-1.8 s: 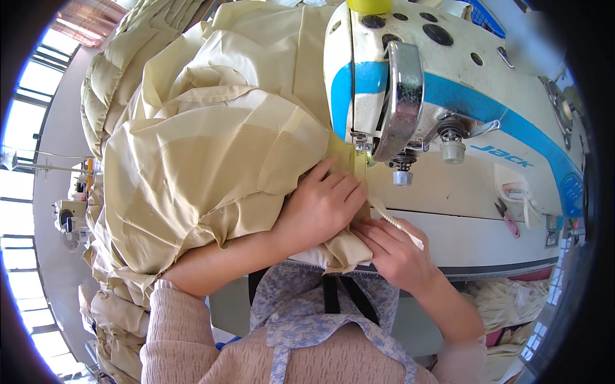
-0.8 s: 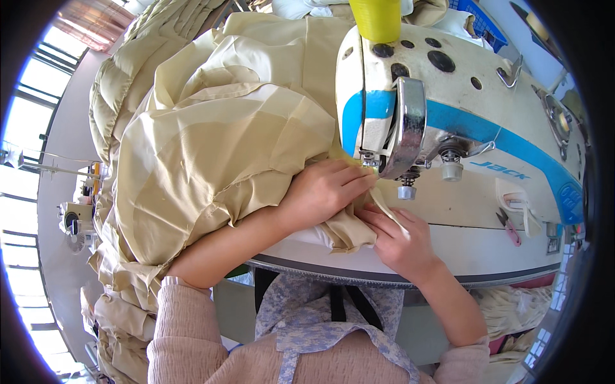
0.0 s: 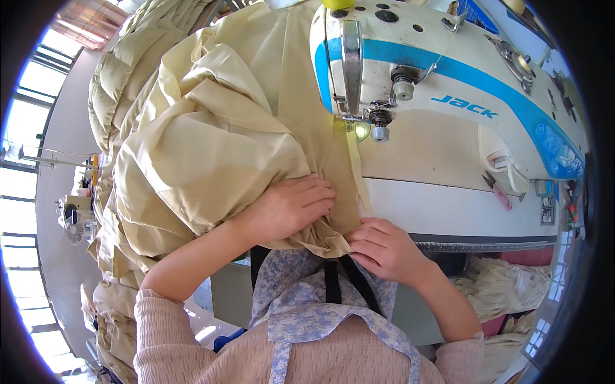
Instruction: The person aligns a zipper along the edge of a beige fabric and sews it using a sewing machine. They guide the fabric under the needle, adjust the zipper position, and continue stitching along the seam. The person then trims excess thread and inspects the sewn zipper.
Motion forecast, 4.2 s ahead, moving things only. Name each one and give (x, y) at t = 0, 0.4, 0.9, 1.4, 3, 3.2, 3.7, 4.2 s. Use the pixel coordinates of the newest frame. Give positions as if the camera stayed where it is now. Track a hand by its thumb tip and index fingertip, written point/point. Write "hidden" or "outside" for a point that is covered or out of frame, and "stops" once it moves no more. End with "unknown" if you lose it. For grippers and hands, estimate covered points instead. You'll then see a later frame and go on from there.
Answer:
beige zipper: (354, 158) (353, 152) (352, 150) (352, 151) (355, 146) stops
left hand: (328, 213)/(345, 198) (344, 197)/(360, 180) (329, 179)/(341, 166) (341, 196)/(348, 180) (335, 190)/(346, 167) (335, 195)/(346, 171) stops
right hand: (355, 255)/(352, 249) (354, 253)/(348, 244) (358, 217)/(350, 205) (362, 222)/(352, 208) (364, 175)/(367, 172) (362, 172)/(368, 171) (361, 173)/(366, 172) (362, 169)/(369, 163)

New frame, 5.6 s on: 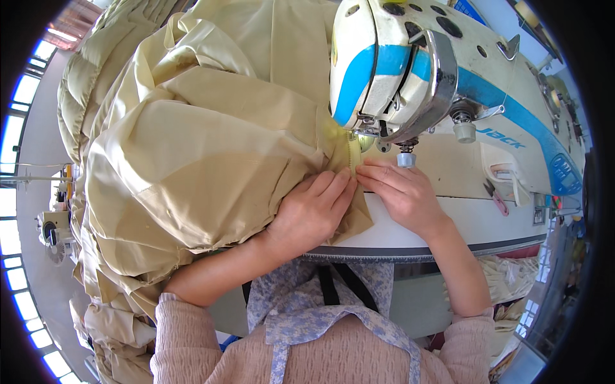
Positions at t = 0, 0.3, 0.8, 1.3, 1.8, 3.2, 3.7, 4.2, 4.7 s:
beige jacket fabric: (216, 139) (214, 139) (208, 135) (210, 130) (211, 127) (208, 132) (201, 134) (182, 151) (141, 153)
beige zipper: (355, 154) (355, 152) (353, 145) (353, 146) (353, 146) (354, 136) (328, 129) (299, 123) (270, 118)
left hand: (333, 207)/(350, 179) (333, 207)/(349, 180) (335, 183)/(350, 158) (332, 174)/(349, 151) (331, 175)/(344, 151) (331, 164)/(345, 140) (335, 156)/(346, 137) (353, 155)/(354, 131) (192, 201)/(197, 194)
right hand: (374, 187)/(365, 177) (373, 188)/(364, 177) (371, 164)/(364, 157) (369, 160)/(364, 149) (367, 163)/(361, 151) (387, 153)/(368, 138) (387, 149)/(369, 133) (398, 144)/(378, 130) (342, 212)/(320, 198)

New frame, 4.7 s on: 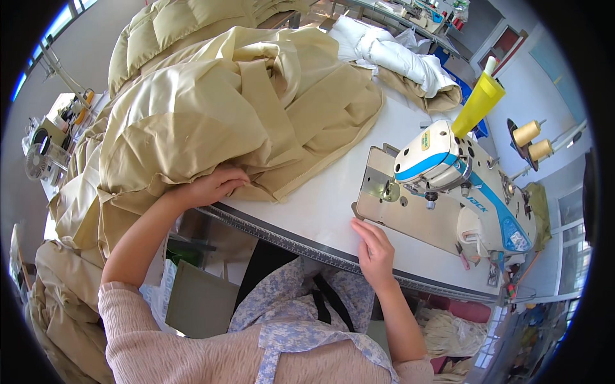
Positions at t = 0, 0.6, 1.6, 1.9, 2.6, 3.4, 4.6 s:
beige jacket fabric: (216, 125) (231, 137) (228, 134) (229, 135) (237, 145) (245, 150) (257, 134)
beige zipper: (338, 156) (337, 185) (348, 183) (346, 185) (335, 191) (358, 180) (350, 188)
left hand: (241, 190)/(246, 187) (214, 250)/(218, 246) (177, 229)/(181, 224) (163, 224)/(164, 220) (193, 271)/(201, 263) (332, 195)/(353, 174) (314, 210)/(334, 196)
right hand: (364, 239)/(355, 223) (348, 160)/(359, 167) (370, 166)/(363, 165) (363, 169)/(357, 167) (335, 187)/(327, 185) (282, 227)/(279, 223) (363, 204)/(360, 186)

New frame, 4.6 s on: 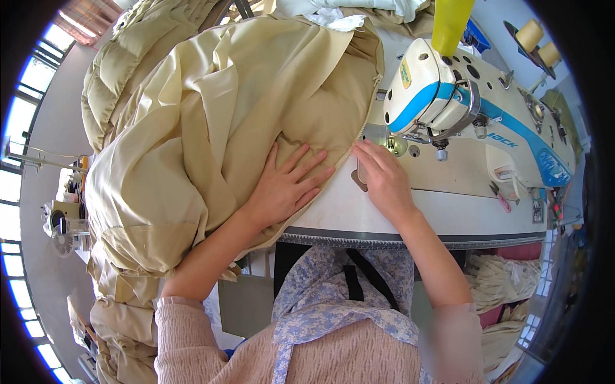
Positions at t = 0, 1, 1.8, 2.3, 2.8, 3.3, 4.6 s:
beige jacket fabric: (226, 136) (226, 136) (219, 142) (220, 149) (210, 170) (223, 174) (241, 159)
beige zipper: (350, 154) (350, 154) (346, 161) (347, 164) (337, 177) (359, 177) (352, 128)
left hand: (315, 190)/(332, 169) (314, 192)/(325, 169) (286, 233)/(281, 226) (262, 242)/(256, 240) (278, 217)/(282, 221) (312, 225)/(314, 219) (339, 108)/(329, 87)
right hand: (369, 167)/(358, 147) (362, 162)/(356, 139) (364, 157)/(359, 137) (376, 161)/(369, 134) (293, 260)/(288, 245) (297, 268)/(308, 274) (373, 231)/(368, 241)

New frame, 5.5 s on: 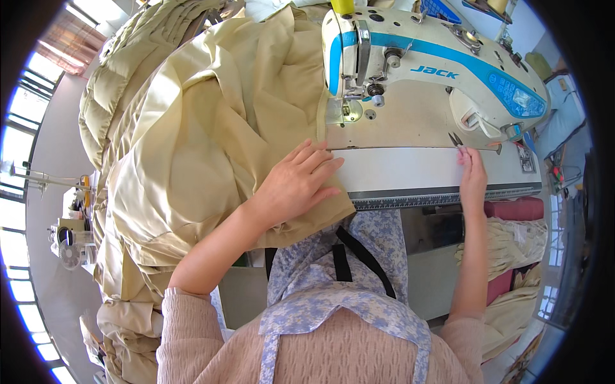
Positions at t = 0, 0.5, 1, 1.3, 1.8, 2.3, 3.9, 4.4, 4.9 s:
beige zipper: (322, 115) (322, 124) (323, 128) stops
pink thread snips: (460, 148) (347, 211) (346, 231) (357, 227) (325, 210) (323, 207) (322, 206) (407, 154) (419, 152)
left hand: (332, 182)/(322, 176) (314, 198)/(307, 194) (313, 193)/(315, 187) (318, 187)/(318, 182) (320, 182)/(316, 179) (319, 183)/(316, 180) (320, 185)/(317, 186) (318, 180)/(315, 180) (314, 183)/(311, 181)
right hand: (465, 153)/(462, 148) (323, 212)/(326, 216) (322, 226)/(335, 232) (336, 221)/(341, 226) (337, 199)/(307, 223) (335, 195)/(309, 217) (332, 191)/(316, 216) (383, 151)/(395, 144) (324, 192)/(329, 192)

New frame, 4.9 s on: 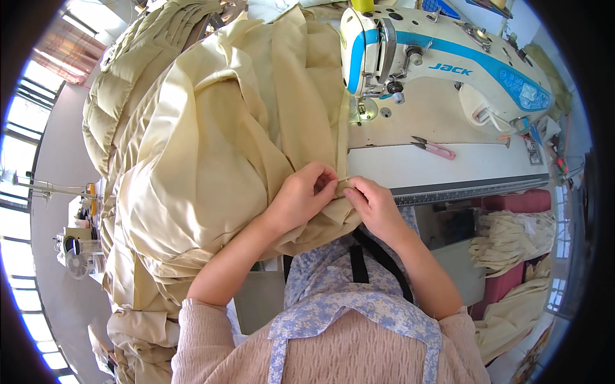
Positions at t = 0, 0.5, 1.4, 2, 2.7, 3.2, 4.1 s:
beige jacket fabric: (235, 152) (235, 153) (229, 158) (233, 162) (231, 158) (221, 141) (238, 146)
beige zipper: (343, 130) (344, 135) (351, 143) (319, 137) (335, 141) (321, 120) (298, 125)
left hand: (335, 183)/(331, 181) (331, 200)/(323, 199) (298, 207)/(308, 194) (215, 145)/(221, 134) (300, 106)/(292, 84) (280, 154)/(290, 132) (232, 121)/(242, 110)
right hand: (345, 191)/(350, 191) (341, 205)/(343, 203) (329, 210)/(343, 206) (362, 180)/(368, 174) (327, 177)/(332, 167) (292, 185)/(310, 178) (337, 177)/(348, 189)

